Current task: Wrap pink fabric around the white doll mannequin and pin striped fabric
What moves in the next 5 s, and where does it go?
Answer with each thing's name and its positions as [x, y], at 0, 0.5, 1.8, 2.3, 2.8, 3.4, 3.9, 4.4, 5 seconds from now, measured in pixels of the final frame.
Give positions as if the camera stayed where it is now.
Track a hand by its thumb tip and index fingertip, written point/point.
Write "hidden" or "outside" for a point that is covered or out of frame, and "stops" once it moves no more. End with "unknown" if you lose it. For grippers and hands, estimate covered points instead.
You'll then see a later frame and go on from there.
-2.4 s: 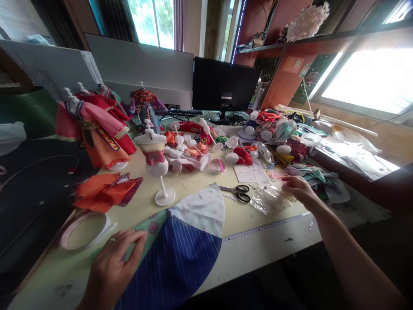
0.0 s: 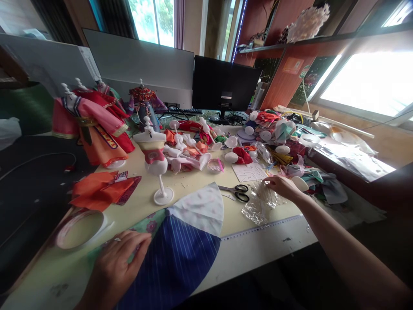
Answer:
clear plastic bag: [261, 201] [261, 200] [262, 200] [262, 200] [262, 202] [261, 202] [259, 203] [263, 210] [263, 210]
small bead ornament: hidden hidden hidden hidden hidden hidden hidden [269, 181] [189, 222]
left hand: [147, 241]/[149, 237] [146, 240]/[148, 237] [147, 241]/[150, 239] [148, 241]/[151, 238] [148, 241]/[151, 239] [149, 242]/[152, 239] [149, 241]/[152, 239] [148, 242]/[154, 240] [183, 218]/[190, 222]
right hand: [270, 184]/[263, 181] [269, 182]/[261, 175] [270, 185]/[271, 188] [269, 185]/[275, 188] [271, 180]/[273, 186] [268, 173]/[269, 173] [272, 179]/[271, 182] [271, 181]/[273, 184] [210, 226]/[211, 229]

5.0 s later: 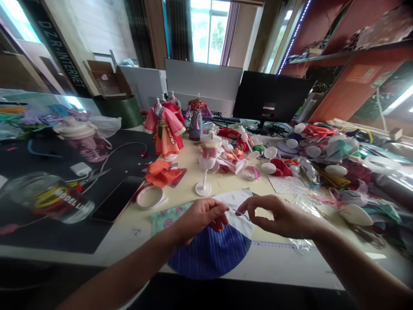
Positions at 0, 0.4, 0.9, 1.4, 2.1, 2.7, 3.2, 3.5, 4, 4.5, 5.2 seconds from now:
small bead ornament: [232, 210] [228, 217] [221, 201] [210, 196] [214, 160] [210, 135] stops
left hand: [229, 205]/[231, 212] [230, 211]/[226, 215] [218, 199]/[216, 203] [208, 193]/[206, 196] [206, 161]/[205, 164] [204, 133]/[206, 135] [204, 132]/[206, 136] [204, 132]/[205, 135] [203, 132]/[204, 135] [205, 131]/[207, 134] [207, 131]/[206, 132]
right hand: [251, 218]/[251, 221] [244, 225]/[239, 228] [232, 207]/[229, 210] [225, 195]/[218, 195] [225, 159]/[224, 163] [220, 133]/[219, 136] stops

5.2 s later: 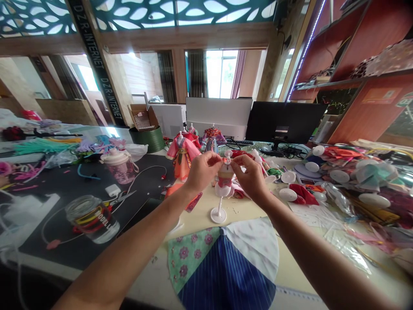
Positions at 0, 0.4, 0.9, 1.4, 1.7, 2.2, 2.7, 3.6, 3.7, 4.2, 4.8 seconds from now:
left hand: [224, 161]/[223, 162] [225, 164]/[226, 164] [227, 167]/[226, 165] [226, 167]/[225, 165] [226, 167]/[225, 165] [228, 167]/[227, 165] [227, 167]/[227, 163] [221, 190]/[212, 174] [221, 203]/[216, 188] [212, 242]/[215, 241] [190, 235]/[194, 229]
right hand: [233, 163]/[232, 166] [232, 164]/[231, 166] [231, 164]/[228, 164] [233, 164]/[230, 164] [230, 166]/[227, 165] [229, 167]/[228, 164] [232, 169]/[230, 165] [254, 185]/[254, 175] [257, 195]/[257, 185] [249, 248]/[245, 246] [246, 247]/[241, 245]

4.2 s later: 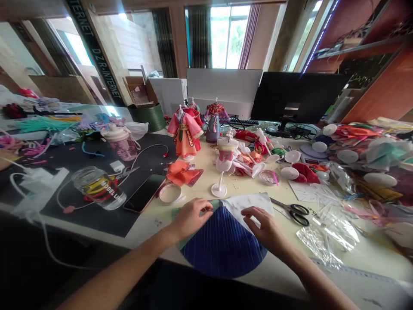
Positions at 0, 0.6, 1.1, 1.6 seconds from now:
white tape roll: [170, 194] [170, 194] [172, 188] [209, 204]
left hand: [211, 211]/[214, 211] [191, 205]/[194, 200] [174, 194]/[175, 199] [213, 215]/[209, 219]
right hand: [246, 217]/[242, 216] [243, 216]/[238, 215] [241, 218]/[237, 216] [221, 226]/[217, 220]

